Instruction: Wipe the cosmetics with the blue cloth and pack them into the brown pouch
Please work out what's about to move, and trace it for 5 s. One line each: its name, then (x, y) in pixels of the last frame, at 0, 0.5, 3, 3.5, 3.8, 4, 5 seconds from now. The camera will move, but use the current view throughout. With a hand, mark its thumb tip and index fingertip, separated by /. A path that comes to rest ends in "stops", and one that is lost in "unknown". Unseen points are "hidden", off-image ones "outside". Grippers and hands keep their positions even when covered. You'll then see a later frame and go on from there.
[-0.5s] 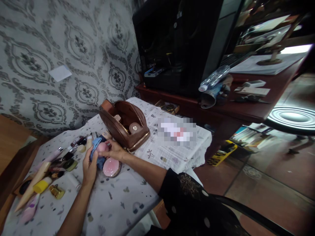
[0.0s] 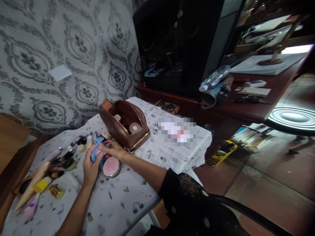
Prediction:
blue cloth: (96, 148) (96, 156) (105, 132) stops
small pink bottle: (99, 151) (98, 142) (120, 123) stops
left hand: (101, 152)/(95, 145) (96, 149)/(92, 150) (105, 131)/(108, 133) (105, 131)/(109, 130) stops
right hand: (96, 148)/(101, 146) (93, 148)/(101, 138) unknown

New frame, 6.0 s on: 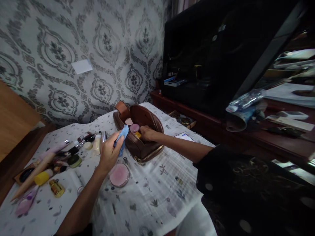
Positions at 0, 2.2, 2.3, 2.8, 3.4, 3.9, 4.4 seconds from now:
blue cloth: (123, 136) (123, 137) (123, 137) (123, 137) (123, 136) (126, 134) (112, 154)
left hand: (123, 137)/(125, 132) (124, 137)/(126, 131) (124, 137)/(126, 131) (123, 137)/(126, 130) (124, 137)/(126, 129) (126, 135)/(128, 127) (113, 157)/(115, 152)

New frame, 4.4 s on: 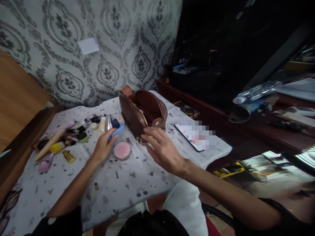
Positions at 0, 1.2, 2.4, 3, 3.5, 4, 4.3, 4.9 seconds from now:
blue cloth: (118, 132) (113, 140) (121, 141) (115, 136) (114, 136) (110, 142) (111, 137) (112, 139)
round pink compact: (123, 151) (118, 140) (123, 143) (120, 141) (120, 141) (119, 140) (118, 143) (119, 142)
left hand: (119, 134)/(120, 131) (116, 142)/(115, 136) (119, 146)/(120, 140) (120, 144)/(117, 135) (119, 142)/(117, 135) (113, 139)/(114, 135) (114, 143)/(112, 136) (115, 141)/(113, 138)
right hand: (146, 142)/(139, 137) (113, 152)/(117, 128) (116, 150)/(118, 141) (116, 152)/(118, 140) (115, 150)/(117, 133) (114, 151)/(119, 127) (114, 157)/(115, 135) (113, 151)/(115, 137)

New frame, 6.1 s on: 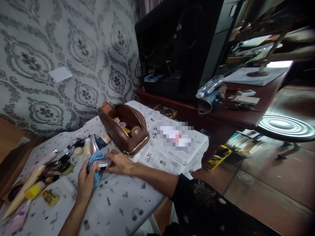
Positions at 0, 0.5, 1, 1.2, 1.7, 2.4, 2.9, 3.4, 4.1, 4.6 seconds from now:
left hand: (95, 160)/(96, 160) (95, 162)/(95, 159) (103, 165)/(97, 157) (103, 164)/(98, 158) (94, 162)/(93, 162) (102, 164)/(97, 159) (98, 163)/(95, 161) (92, 162)/(92, 162) (102, 162)/(96, 159) (101, 164)/(97, 158)
right hand: (107, 170)/(103, 160) (102, 175)/(105, 160) (107, 173)/(105, 162) (104, 179)/(103, 163) (105, 172)/(103, 157) (103, 174)/(105, 162) (104, 170)/(103, 160) (104, 168)/(107, 161) (105, 170)/(105, 162) (106, 171)/(105, 163)

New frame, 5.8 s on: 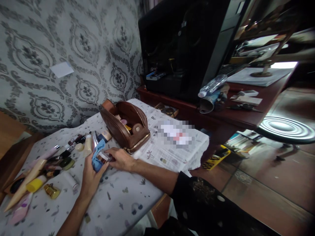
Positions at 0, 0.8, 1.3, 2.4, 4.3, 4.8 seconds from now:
blue cloth: (98, 156) (98, 161) (99, 173) hidden hidden hidden
round pink compact: (105, 157) (106, 156) (108, 155) (124, 108) hidden hidden
left hand: (105, 161)/(96, 151) (103, 161)/(99, 158) (103, 162)/(102, 169) (125, 141)/(137, 134) (125, 143)/(138, 138) (125, 143)/(138, 138)
right hand: (106, 165)/(102, 155) (105, 169)/(104, 146) (104, 167)/(104, 145) (123, 118)/(122, 101) unknown

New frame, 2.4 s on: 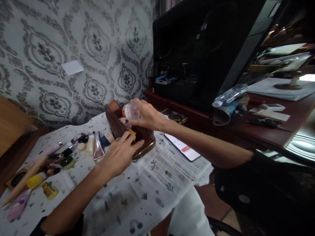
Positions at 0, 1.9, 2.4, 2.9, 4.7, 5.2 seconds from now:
blue cloth: hidden hidden hidden hidden (122, 179) (117, 184)
round pink compact: (131, 112) hidden hidden hidden (138, 138) hidden
left hand: (129, 148)/(142, 142) (129, 150)/(143, 146) (128, 150)/(143, 146) (130, 150)/(144, 147) (118, 178)/(125, 175) (114, 183)/(119, 178)

